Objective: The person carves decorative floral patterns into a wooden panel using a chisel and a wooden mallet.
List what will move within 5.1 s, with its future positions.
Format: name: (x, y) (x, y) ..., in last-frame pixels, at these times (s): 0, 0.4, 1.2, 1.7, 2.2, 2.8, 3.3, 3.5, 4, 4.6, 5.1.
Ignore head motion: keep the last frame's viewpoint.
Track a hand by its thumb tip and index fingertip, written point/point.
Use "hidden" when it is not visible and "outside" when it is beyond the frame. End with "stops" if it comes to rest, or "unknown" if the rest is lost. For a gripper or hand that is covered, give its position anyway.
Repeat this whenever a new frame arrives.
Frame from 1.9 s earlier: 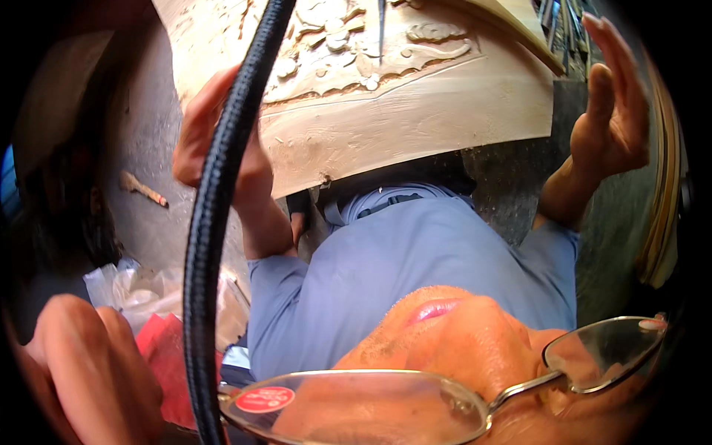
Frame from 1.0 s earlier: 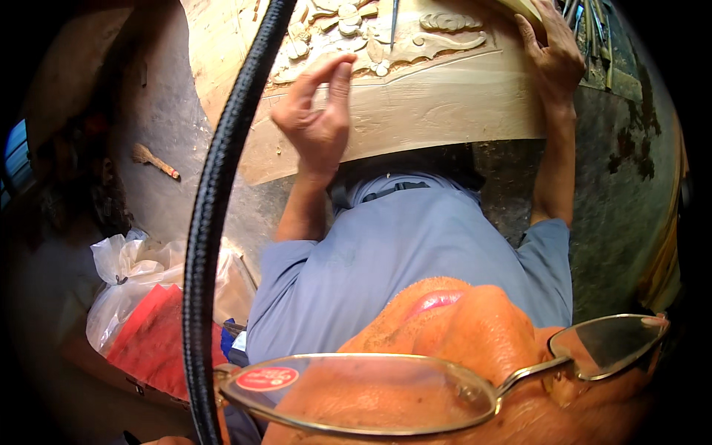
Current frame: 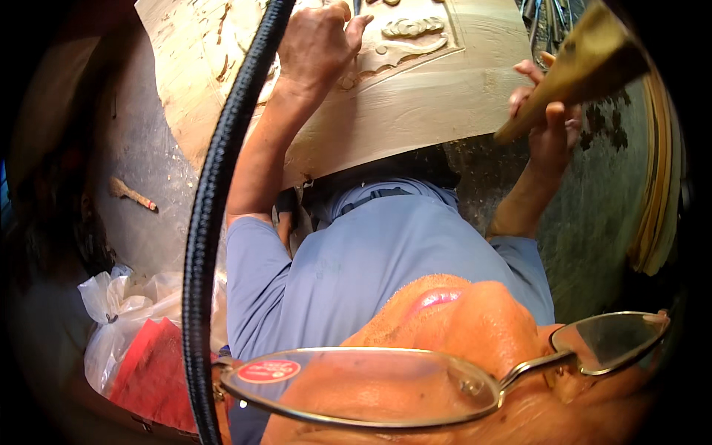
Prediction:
wooden mallet: (578, 69) (520, 55) (491, 41) (491, 45) (490, 47) (516, 63) (501, 58) (497, 60) (499, 59) (504, 66) (464, 44)
narrow pointed chisel: (357, 7) outside outside hidden hidden hidden (373, 12) (345, 21) (387, 14) (374, 28) outside
left hand: (369, 28)/(342, 17) (349, 9)/(342, 12) outside outside outside unknown
right hand: (557, 104)/(543, 59) (496, 60)/(496, 47) (470, 50)/(473, 38) (467, 52)/(476, 50) (468, 63)/(476, 54) (493, 70)/(500, 71) (478, 64)/(481, 52) (473, 66)/(477, 51) (469, 73)/(479, 68) (473, 79)/(483, 61) (436, 58)/(445, 47)

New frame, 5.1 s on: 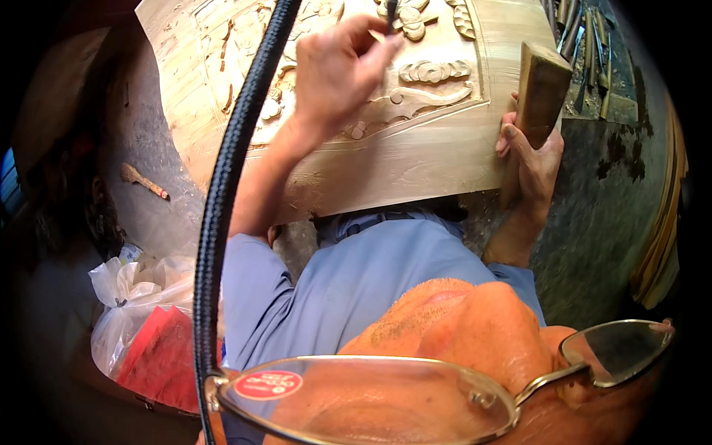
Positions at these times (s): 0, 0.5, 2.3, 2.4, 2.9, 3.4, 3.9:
wooden mallet: (537, 106) (541, 108) (526, 48) stops
narrow pointed chisel: (392, 22) hidden hidden hidden outside stops
left hand: (389, 44)/(392, 38) outside (431, 141)/(442, 131) (431, 141)/(443, 132) (424, 178)/(433, 171) (413, 180)/(418, 174) (411, 180)/(414, 174)
right hand: (505, 120)/(514, 101) (509, 125)/(518, 101) (569, 68)/(581, 83) (571, 70)/(582, 83) (611, 51)/(615, 44) unknown

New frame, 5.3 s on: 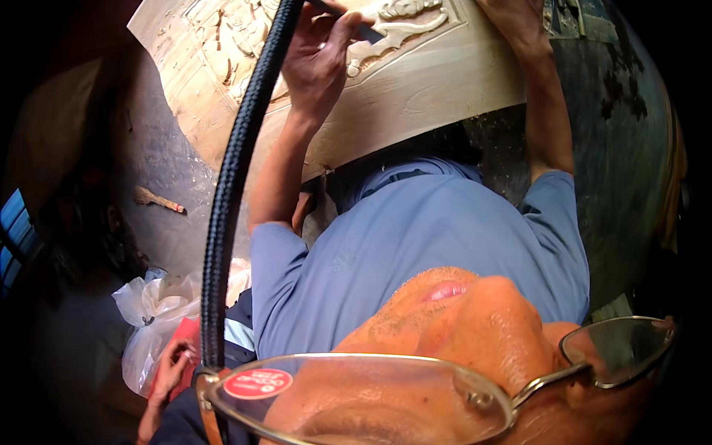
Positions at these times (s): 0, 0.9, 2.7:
long dark flat chisel: (334, 12) hidden (463, 1)
left hand: (358, 14)/(353, 6) (423, 16)/(421, 8) (439, 11)/(432, 1)
right hand: outside (598, 80)/(580, 41) unknown

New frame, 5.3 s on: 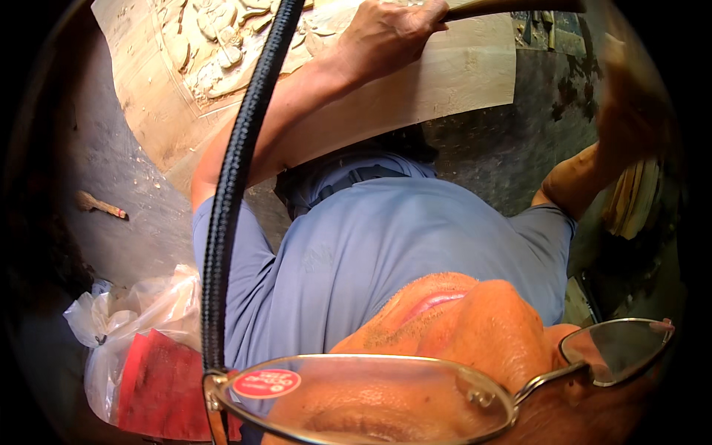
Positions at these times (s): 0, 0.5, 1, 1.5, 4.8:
wooden mallet: (617, 50) (588, 106) (575, 118) (568, 114) (592, 92)
long dark flat chisel: (467, 10) (463, 6) (457, 1) (467, 13) outside
left hand: (424, 8)/outside outside (426, 18)/(431, 14) (431, 23)/(436, 19) outside

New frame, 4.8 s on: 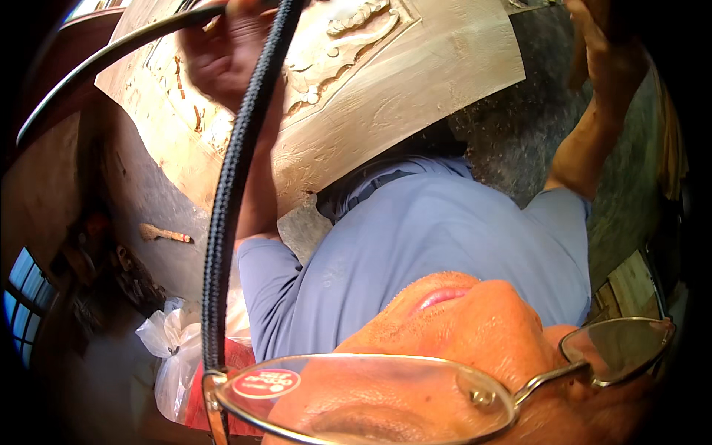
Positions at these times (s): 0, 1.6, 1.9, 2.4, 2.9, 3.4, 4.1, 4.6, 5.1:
wooden mallet: (590, 33) outside outside stops
long dark flat chisel: (172, 24) (182, 128) (177, 129) (157, 89) (145, 59) (138, 37) stops
left hand: (260, 4)/outside (199, 142)/(198, 133) (190, 135)/(186, 127) (155, 85)/(154, 82) (154, 60)/(152, 59) (414, 87)/(419, 58) (416, 88)/(427, 69) (422, 90)/(435, 72) (418, 98)/(432, 85)

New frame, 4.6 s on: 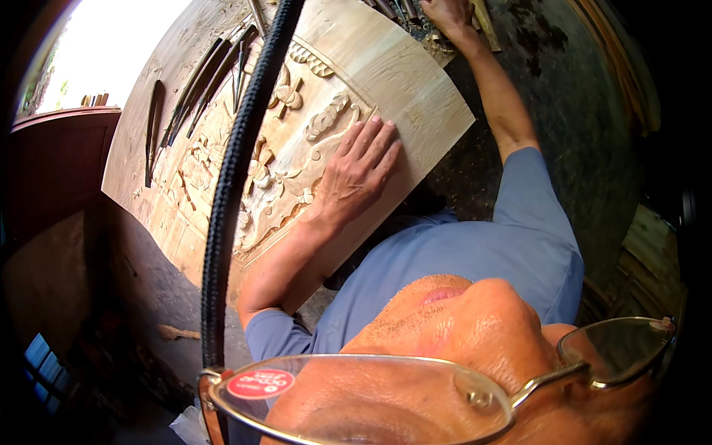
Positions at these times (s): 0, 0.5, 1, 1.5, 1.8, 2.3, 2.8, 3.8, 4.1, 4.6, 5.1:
brown-handled flat chisel: hidden hidden outside (412, 99) (430, 103) (443, 113) (415, 97) (433, 109) (430, 109) (426, 105) (424, 95)
left hand: (390, 164)/(396, 144) (389, 170)/(397, 155) (399, 140)/(413, 121) (418, 115)/(422, 98) (431, 119)/(438, 101) (440, 124)/(449, 106) (414, 104)/(416, 90) (424, 121)/(437, 91) (427, 122)/(437, 94) (425, 115)/(431, 93) (424, 108)/(429, 88)
right hand: (424, 1)/(432, 2) outside outside (478, 101)/(464, 99) (499, 106)/(482, 88) (504, 113)/(488, 86) (483, 87)/(463, 68) (492, 106)/(471, 85) (490, 108)/(471, 87) (489, 97)/(468, 77) (493, 86)/(469, 68)

